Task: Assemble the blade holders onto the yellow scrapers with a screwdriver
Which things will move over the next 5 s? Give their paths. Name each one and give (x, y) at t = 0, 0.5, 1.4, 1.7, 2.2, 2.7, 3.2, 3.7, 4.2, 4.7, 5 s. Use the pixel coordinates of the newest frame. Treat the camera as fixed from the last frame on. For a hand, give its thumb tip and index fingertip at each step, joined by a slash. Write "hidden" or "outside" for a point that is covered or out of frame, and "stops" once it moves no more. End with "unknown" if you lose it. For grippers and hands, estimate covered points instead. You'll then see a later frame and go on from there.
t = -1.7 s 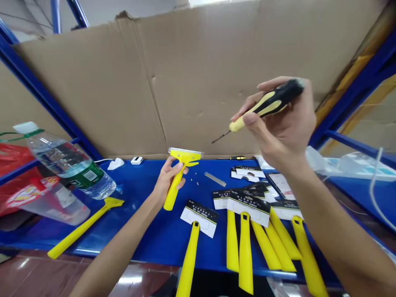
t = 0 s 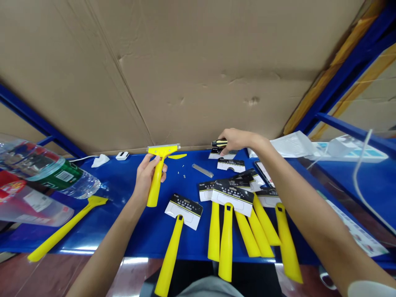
black and yellow screwdriver: (219, 144) (213, 152) (214, 150) (212, 150) (203, 151) (208, 139) (215, 124) (220, 120) (236, 102) (248, 95) (237, 105)
yellow scraper with fitted blade: (158, 173) (158, 177) (159, 177) (158, 177) (167, 117) (185, 118) (197, 133) (197, 148) (206, 132) (195, 135) (195, 139)
black and white card sleeve: (222, 153) (216, 159) (215, 157) (208, 157) (193, 158) (199, 147) (196, 127) (202, 122) (220, 102) (212, 102) (214, 109)
left hand: (164, 157)/(160, 157) (163, 159)/(161, 157) (165, 160)/(162, 157) (163, 159)/(160, 158) (163, 95)/(152, 99) (185, 107)/(174, 108) (193, 113)/(188, 98) (205, 135)/(203, 131) (207, 118)/(211, 120) (205, 114)/(204, 127) (204, 113)/(205, 132)
right hand: (222, 156)/(222, 150) (215, 161)/(209, 151) (218, 158)/(212, 152) (217, 154)/(212, 154) (209, 157)/(206, 156) (210, 148)/(210, 144) (216, 132)/(210, 124) (216, 125)/(213, 123) (223, 109)/(228, 108) (230, 101)/(232, 104) (227, 113)/(216, 100)

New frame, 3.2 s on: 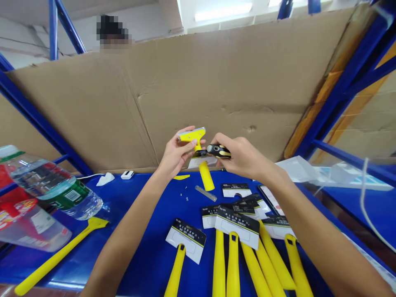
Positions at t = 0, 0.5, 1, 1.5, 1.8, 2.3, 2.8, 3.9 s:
black and yellow screwdriver: (218, 151) (223, 149) (236, 133) (246, 128) (237, 136) (233, 141) (242, 128) (182, 191)
yellow scraper with fitted blade: (201, 158) (201, 173) (209, 158) (199, 160) (199, 164) (202, 176) (213, 156) (150, 285)
black and white card sleeve: (202, 159) (207, 157) (217, 142) (211, 141) (212, 147) (204, 150) (224, 143) (164, 235)
left hand: (199, 141)/(194, 128) (209, 162)/(207, 158) (211, 148)/(214, 147) (209, 143)/(208, 152) (208, 143)/(209, 157) (214, 161)/(204, 174) (224, 160)/(210, 142) (164, 238)/(151, 269)
right hand: (219, 158)/(213, 151) (219, 152)/(217, 150) (225, 139)/(230, 138) (230, 132)/(232, 134) (228, 143)/(218, 131) (217, 146)/(228, 149) (231, 134)/(230, 127) (186, 197)/(183, 197)

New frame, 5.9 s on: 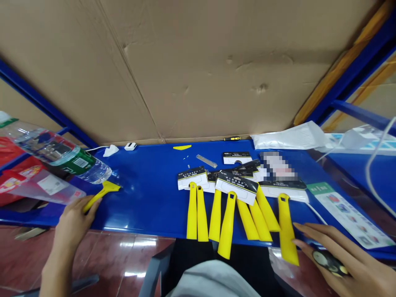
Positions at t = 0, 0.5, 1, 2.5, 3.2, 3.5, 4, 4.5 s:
black and yellow screwdriver: hidden (313, 240) hidden (223, 149) (203, 152) (201, 152) (197, 139) (190, 149)
bare yellow scraper: (96, 199) (127, 171) (168, 152) (169, 160) (169, 163) (168, 162) (167, 170) (169, 176)
metal blade strip: (207, 161) (207, 161) (207, 161) (207, 161) (207, 161) (202, 157) (190, 147) (184, 158)
left hand: (103, 199)/(99, 200) (133, 174)/(129, 167) (170, 145)/(169, 135) (172, 151)/(172, 149) (174, 153)/(173, 151) (174, 153)/(172, 151) (177, 160)/(183, 153) (182, 157)/(186, 161)

